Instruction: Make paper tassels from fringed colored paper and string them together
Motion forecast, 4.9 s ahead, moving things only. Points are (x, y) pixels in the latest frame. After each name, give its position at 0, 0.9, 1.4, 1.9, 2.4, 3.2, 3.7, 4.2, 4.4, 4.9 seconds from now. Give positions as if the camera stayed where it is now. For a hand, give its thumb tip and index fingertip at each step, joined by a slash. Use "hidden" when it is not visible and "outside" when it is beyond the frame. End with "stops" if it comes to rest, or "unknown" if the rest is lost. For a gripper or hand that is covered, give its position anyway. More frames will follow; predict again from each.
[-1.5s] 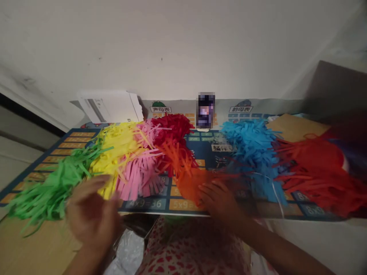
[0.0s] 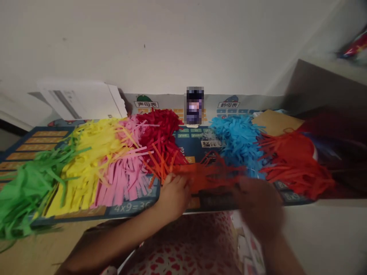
orange fringed paper tassel: (201, 176) (193, 180) (194, 179) (191, 179) (191, 178) (192, 177) (194, 178) (194, 175) (200, 176) (192, 175)
left hand: (190, 191)/(194, 181) (184, 191)/(185, 192) (185, 186)/(188, 186) (182, 175)/(183, 175) (183, 175)/(184, 176) (183, 172)/(185, 169) (184, 188)/(187, 180) (185, 179)/(187, 177) (185, 180)/(186, 179) (181, 176)/(181, 178)
right hand: (234, 190)/(235, 174) (210, 194)/(204, 182) (203, 180)/(204, 183) (201, 177)/(206, 180) (200, 176)/(206, 179) (202, 174)/(207, 171) (202, 185)/(201, 186) (202, 180)/(201, 181) (221, 177)/(216, 176) (205, 178)/(203, 182)

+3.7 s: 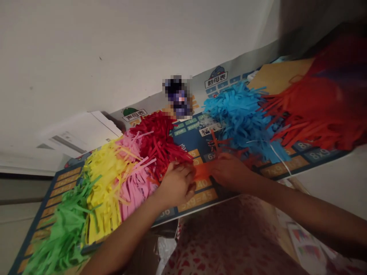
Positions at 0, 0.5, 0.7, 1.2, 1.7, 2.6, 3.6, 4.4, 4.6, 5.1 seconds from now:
left hand: (195, 184)/(196, 175) (194, 175)/(195, 173) (193, 176)/(195, 174) (189, 174)/(190, 175) (188, 168)/(187, 175) (193, 170)/(196, 170) (193, 175)/(194, 174) (187, 170)/(186, 173) (187, 169)/(185, 172) (191, 173)/(195, 169)
right hand: (213, 174)/(213, 176) (211, 171)/(211, 172) (229, 161)/(223, 162) (214, 167)/(213, 171) (212, 164)/(215, 166) (213, 163)/(207, 160) (212, 165)/(211, 167) (213, 160)/(217, 162) (214, 161)/(217, 163) (211, 162)/(211, 163)

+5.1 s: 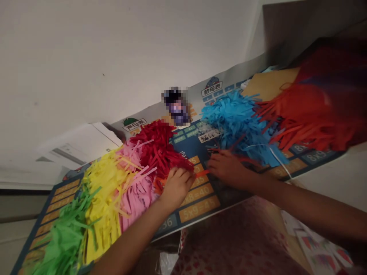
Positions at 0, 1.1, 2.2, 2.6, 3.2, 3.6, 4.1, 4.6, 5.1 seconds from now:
orange fringed paper tassel: (202, 173) (200, 175) (200, 171) (195, 168) (189, 191) (188, 186) (184, 192) stops
left hand: (192, 182)/(197, 178) (189, 179)/(189, 182) (198, 180)/(197, 180) (195, 172)/(193, 174) (178, 165)/(187, 162) (186, 171)/(191, 166) (176, 160)/(181, 167) (181, 161)/(187, 166) (183, 162)/(186, 164)
right hand: (211, 169)/(212, 170) (212, 169)/(214, 170) (205, 175)/(205, 177) (199, 168)/(202, 172) (182, 161)/(179, 163) (187, 165)/(189, 168) (197, 138)/(194, 137) (200, 136)/(199, 136) (188, 160)/(189, 160)

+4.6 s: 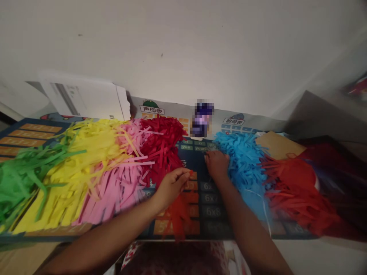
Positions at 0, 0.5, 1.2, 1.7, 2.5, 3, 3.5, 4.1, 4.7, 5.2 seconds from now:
orange fringed paper tassel: (179, 208) (175, 206) (175, 205) (177, 206) (177, 206) (177, 208) (177, 207) (181, 211) (186, 217) (186, 212)
white string: (265, 208) (265, 208) (265, 208) (265, 208) (265, 208) (265, 208) (265, 208) (262, 210) (219, 190) (199, 187)
left hand: (193, 172)/(191, 179) (190, 173)/(189, 175) (188, 177)/(188, 179) (193, 180)/(192, 180) (193, 174)/(189, 173) (189, 175)/(190, 175) (189, 176)/(190, 175) (199, 183)/(193, 178) (197, 181)/(194, 178) (196, 183)/(191, 179)
right hand: (208, 155)/(207, 155) (194, 173)/(194, 174) (194, 175)/(193, 175) (193, 177)/(192, 180) (194, 175)/(191, 177) (194, 176)/(192, 178) (194, 176)/(192, 178) (256, 188)/(253, 186) (228, 198)/(226, 201) (204, 193)/(203, 199)

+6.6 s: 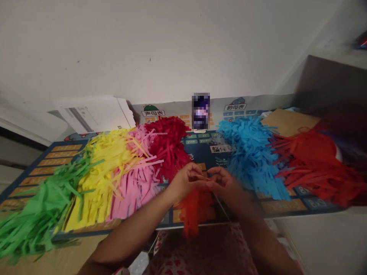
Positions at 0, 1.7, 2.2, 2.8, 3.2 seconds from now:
white string: (218, 202) (328, 132) (309, 152) (309, 161) (316, 164)
right hand: (207, 182)/(208, 176) (298, 138)/(291, 139) (254, 140)/(253, 141) (281, 130)/(281, 132) (294, 124)/(294, 126)

